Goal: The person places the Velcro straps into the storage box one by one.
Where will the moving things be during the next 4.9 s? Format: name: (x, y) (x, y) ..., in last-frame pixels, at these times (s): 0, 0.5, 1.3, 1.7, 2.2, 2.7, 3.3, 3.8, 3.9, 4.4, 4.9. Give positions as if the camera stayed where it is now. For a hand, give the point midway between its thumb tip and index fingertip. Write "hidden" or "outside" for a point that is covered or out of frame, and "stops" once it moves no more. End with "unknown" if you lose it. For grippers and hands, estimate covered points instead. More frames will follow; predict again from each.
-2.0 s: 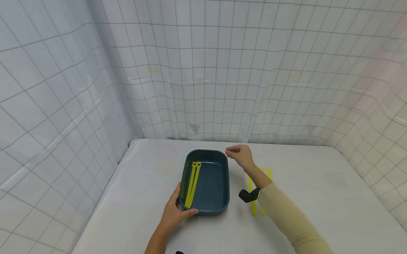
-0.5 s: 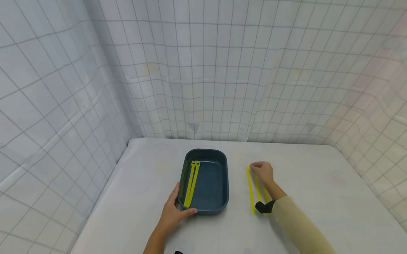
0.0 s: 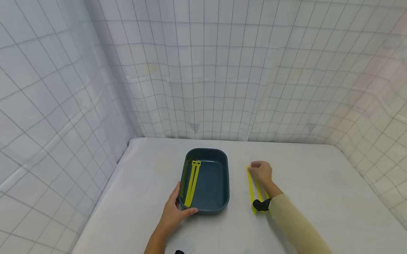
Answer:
right hand: (244, 166) (242, 166) (242, 168) (243, 168) (244, 167) (244, 165) (246, 164) (247, 161) (248, 161) (250, 161) (253, 160)

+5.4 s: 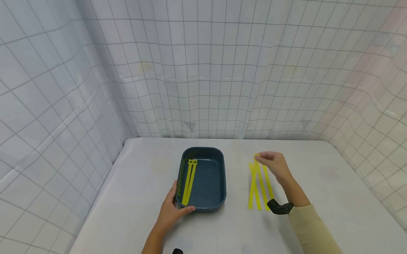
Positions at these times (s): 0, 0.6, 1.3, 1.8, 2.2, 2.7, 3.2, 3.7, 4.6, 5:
yellow Velcro strap: (253, 182) (253, 168) (233, 156) (219, 165) (206, 173) (199, 179) (197, 180) (198, 182) (194, 181) (194, 182)
right hand: (249, 157) (252, 149) (238, 134) (221, 142) (207, 150) (198, 156) (196, 158) (197, 159) (193, 159) (192, 159)

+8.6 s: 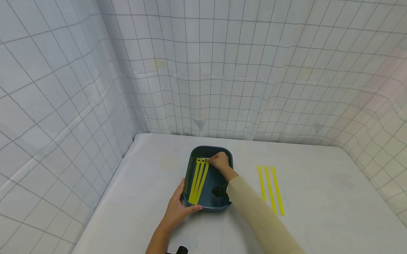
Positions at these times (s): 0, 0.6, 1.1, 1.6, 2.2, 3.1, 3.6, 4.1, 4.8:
right hand: (202, 161) (202, 161) (203, 160) (203, 157) (202, 154) (214, 148) (227, 148) (236, 154) (250, 160)

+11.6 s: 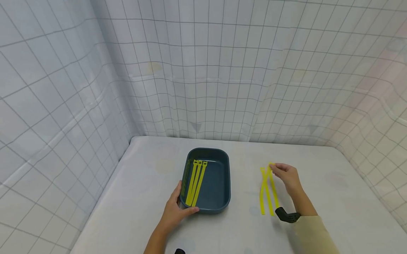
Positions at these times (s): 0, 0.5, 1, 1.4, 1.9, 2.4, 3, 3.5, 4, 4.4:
yellow Velcro strap: (263, 188) (264, 188) (266, 188) (269, 189) (270, 190) (270, 189) (270, 186) (261, 171) (248, 169) (231, 174)
right hand: (264, 165) (266, 165) (267, 166) (270, 169) (272, 171) (273, 172) (273, 168) (265, 155) (252, 152) (233, 154)

